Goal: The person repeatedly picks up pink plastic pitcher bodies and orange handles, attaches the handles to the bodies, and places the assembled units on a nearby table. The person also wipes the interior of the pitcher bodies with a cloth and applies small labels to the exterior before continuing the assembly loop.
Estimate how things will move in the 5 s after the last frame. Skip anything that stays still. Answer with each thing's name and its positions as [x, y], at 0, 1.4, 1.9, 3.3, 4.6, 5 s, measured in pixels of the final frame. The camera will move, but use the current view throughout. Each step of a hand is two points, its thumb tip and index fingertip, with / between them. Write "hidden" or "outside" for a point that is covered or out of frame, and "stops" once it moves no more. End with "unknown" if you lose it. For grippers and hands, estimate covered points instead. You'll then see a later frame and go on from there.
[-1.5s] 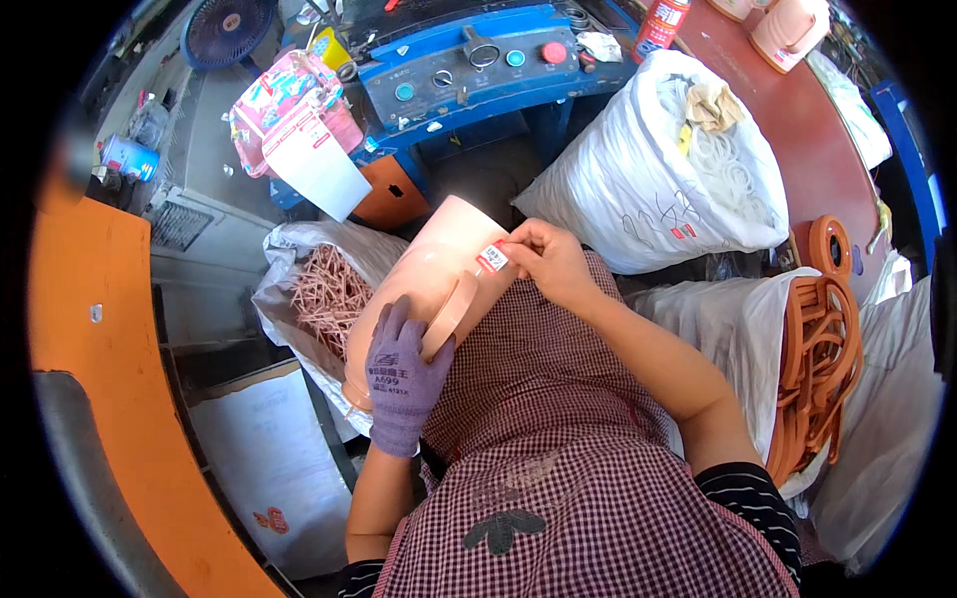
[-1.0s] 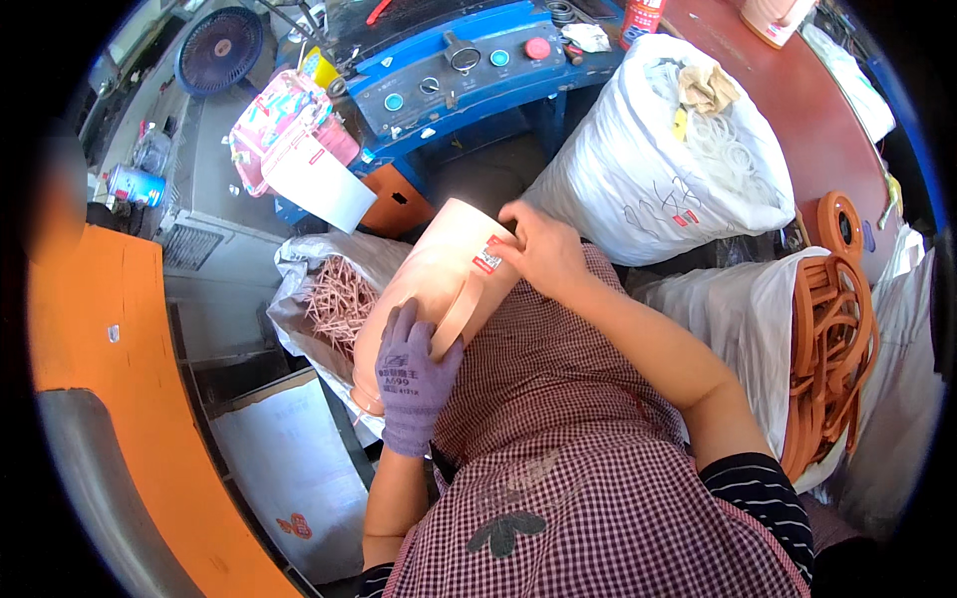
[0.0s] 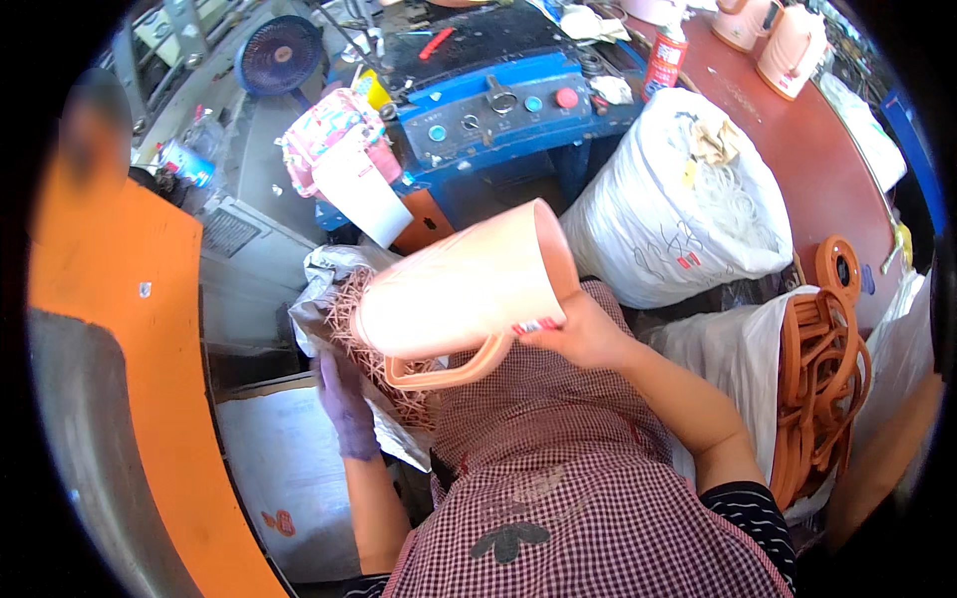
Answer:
pink plastic pitcher body: [461, 292] [445, 372] [287, 329] [486, 301] outside outside
pink plastic pitcher body: hidden outside outside outside [625, 324] [625, 322]
left hand: [332, 350]/[346, 329] [465, 399]/[448, 264] [238, 338]/[157, 326] [555, 341]/[518, 263] [515, 34]/outside outside
right hand: [522, 342]/[516, 315] [440, 423]/[437, 398] [696, 166]/[700, 164] [552, 340]/[532, 336] [645, 273]/[617, 256] [640, 262]/[607, 247]

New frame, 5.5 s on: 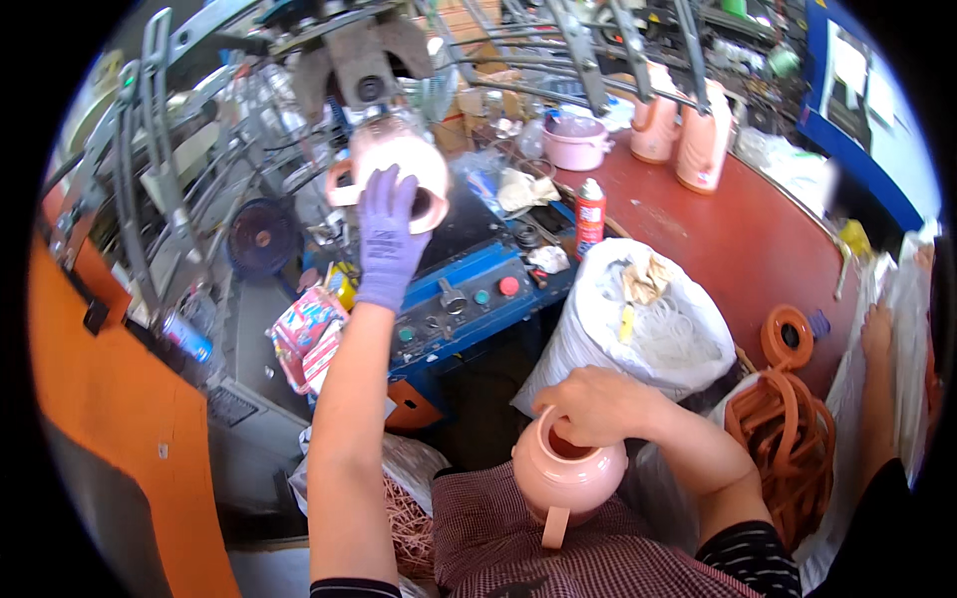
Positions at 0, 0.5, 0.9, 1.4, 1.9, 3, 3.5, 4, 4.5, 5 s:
pink plastic pitcher body: [568, 466] [567, 473] [555, 474] [482, 434] [492, 446] [415, 420] [478, 422] [460, 432] [454, 436] [451, 428]
round orange pitcher base: [787, 336] [787, 336] [787, 336] [784, 328] [518, 330] [444, 326] [552, 344] [523, 346] [506, 341] [538, 337]
left hand: [426, 214]/[413, 180] [407, 226]/[396, 173] [516, 475]/[508, 379] [380, 452]/[373, 426] [425, 514]/[425, 482] [406, 509]/[362, 479] [413, 502]/[384, 478] [386, 501]/[377, 480] [410, 522]/[378, 500] [343, 525]/[318, 486]
right hand: [566, 425]/[547, 414] [547, 424]/[542, 413] [755, 280]/[759, 270] [766, 348]/[769, 317] [540, 354]/[540, 303] [528, 268]/[506, 292] [535, 260]/[510, 265] [518, 387]/[516, 334] [501, 363]/[513, 321] [544, 311]/[523, 322]

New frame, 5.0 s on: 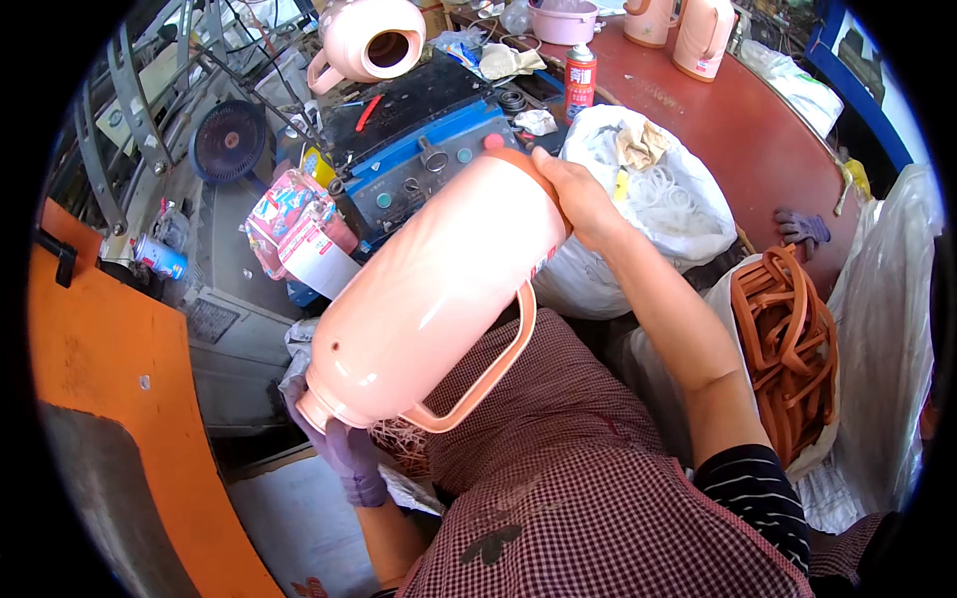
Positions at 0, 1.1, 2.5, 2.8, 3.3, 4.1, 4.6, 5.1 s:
pink plastic pitcher body: [437, 287] [410, 330] [495, 367] [455, 368] [471, 370] [477, 381] [498, 375] [494, 368]
round orange pitcher base: [531, 176] hidden [595, 385] [547, 398] hidden hidden hidden hidden
orange U-shaped handle: hidden hidden hidden [785, 267] [572, 114] [425, 239] [459, 230] [428, 217]
left hand: [327, 413]/[300, 375] [281, 383]/[273, 356] [407, 378]/[385, 281] [393, 324]/[348, 270] [461, 390]/[387, 307] [495, 418]/[418, 340] [425, 328]/[450, 332] [369, 337]/[412, 327]
right hand: [537, 156]/[514, 172] [503, 249]/[508, 198] [771, 236]/[749, 221] [764, 247]/[760, 235] [596, 133]/[588, 119] [483, 284]/[472, 297] [555, 278]/[560, 293] [523, 267]/[520, 281]

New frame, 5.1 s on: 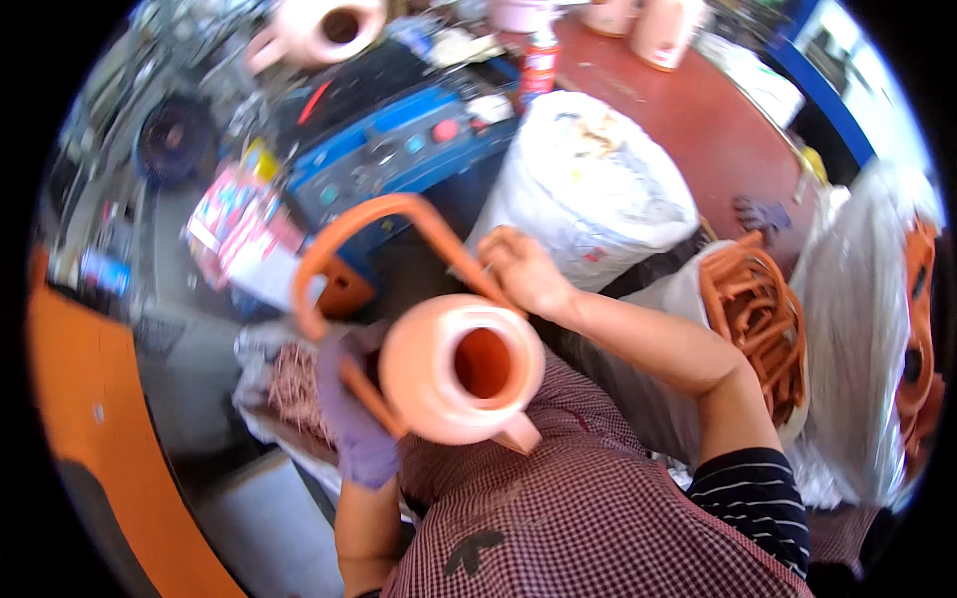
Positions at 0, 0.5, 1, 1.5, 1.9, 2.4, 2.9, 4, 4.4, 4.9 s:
pink plastic pitcher body: [461, 371] [686, 99] [748, 122] [677, 26] stops
round orange pitcher base: hidden hidden [709, 175] [720, 78] hidden hidden hidden hidden hidden hidden
orange U-shaped handle: [381, 209] [423, 170] hidden hidden hidden hidden hidden hidden hidden hidden
left hand: [323, 345]/[369, 331] [322, 238]/[329, 220] [413, 372]/[420, 369] [374, 389]/[373, 381] [303, 471]/[298, 474] [360, 556]/[363, 561] [341, 568]/[337, 575] [370, 568]/[370, 574] [373, 571]/[374, 577] [356, 576]/[338, 585]
right hand: [483, 259]/[479, 274] [663, 218]/[651, 195] [752, 125]/[764, 137] [556, 198]/[544, 184] [499, 347]/[485, 336] [480, 378]/[459, 369] [442, 433]/[434, 438] [455, 435]/[455, 444] stops

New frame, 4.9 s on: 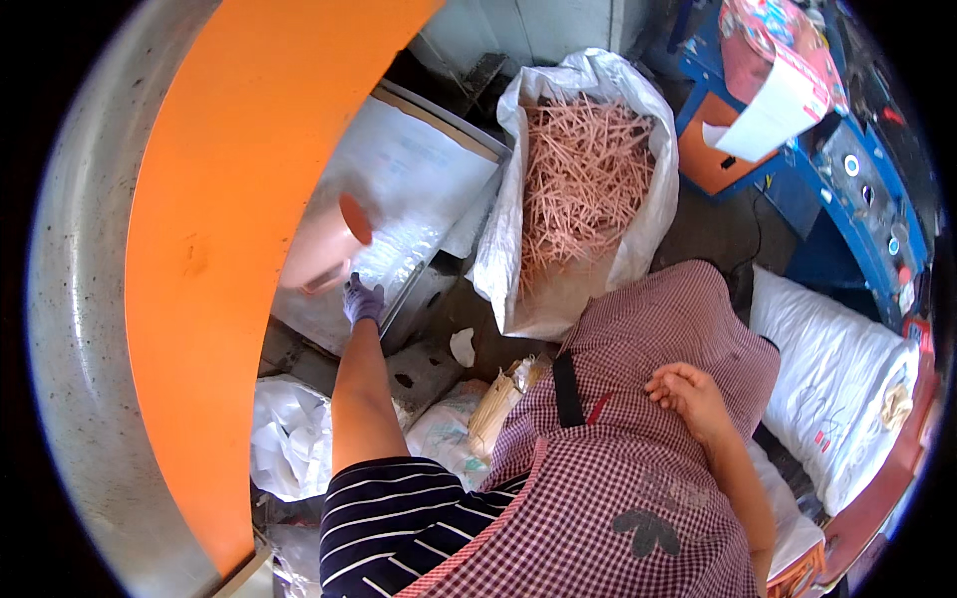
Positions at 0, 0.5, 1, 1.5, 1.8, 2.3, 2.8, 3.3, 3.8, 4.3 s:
pink plastic pitcher body: [321, 244] [346, 309] [329, 285] [440, 219] [576, 182] [663, 198] [714, 256] [714, 268] [766, 309] [804, 313]
left hand: [379, 289]/[355, 273] [383, 337]/[371, 321] [328, 310]/[306, 308] [381, 243]/[382, 227] [529, 186]/[544, 161] [636, 187]/[667, 174] [666, 214]/[695, 202] [705, 241]/[731, 233] [730, 254]/[752, 245] [761, 249]/[777, 245]
right hand: [668, 375]/[655, 377] [664, 365]/[654, 369] [656, 364]/[648, 369] [646, 359]/[637, 363] [666, 365]/[654, 367] [774, 322]/[766, 315] [668, 335]/[687, 313] [853, 320]/[849, 309] [797, 385]/[819, 345] [800, 435]/[842, 390]

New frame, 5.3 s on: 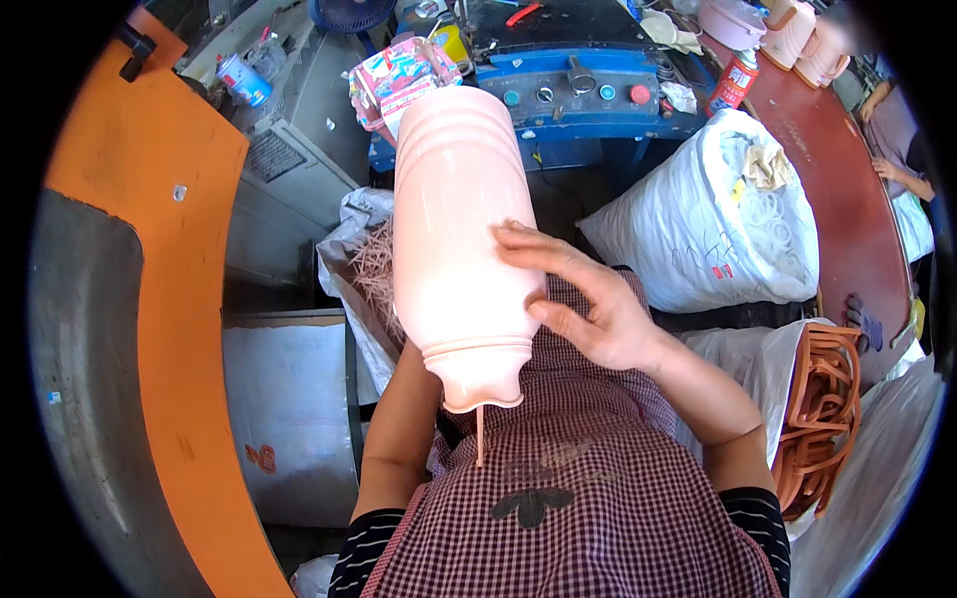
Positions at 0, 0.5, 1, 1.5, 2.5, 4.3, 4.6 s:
pink plastic pitcher body: [464, 242] [438, 250] [455, 275] [448, 284] [480, 283] [471, 275] [469, 280]
small red and white label: hidden hidden hidden hidden [538, 251] [526, 227] hidden
beige wiping cloth: [767, 164] [767, 164] [767, 164] [767, 164] [767, 164] [482, 239] [513, 239]
left hand: [456, 248]/[481, 230] [417, 261]/[439, 244] [436, 293]/[424, 267] [471, 318]/[458, 289] [492, 316]/[475, 286] [484, 293]/[471, 266] [492, 293]/[477, 271]
right hand: [533, 322]/[507, 254] [493, 348]/[488, 312] [464, 126]/[463, 122] [440, 108]/[439, 105] [547, 241]/[549, 244] [497, 279]/[487, 270] [522, 255]/[514, 239]

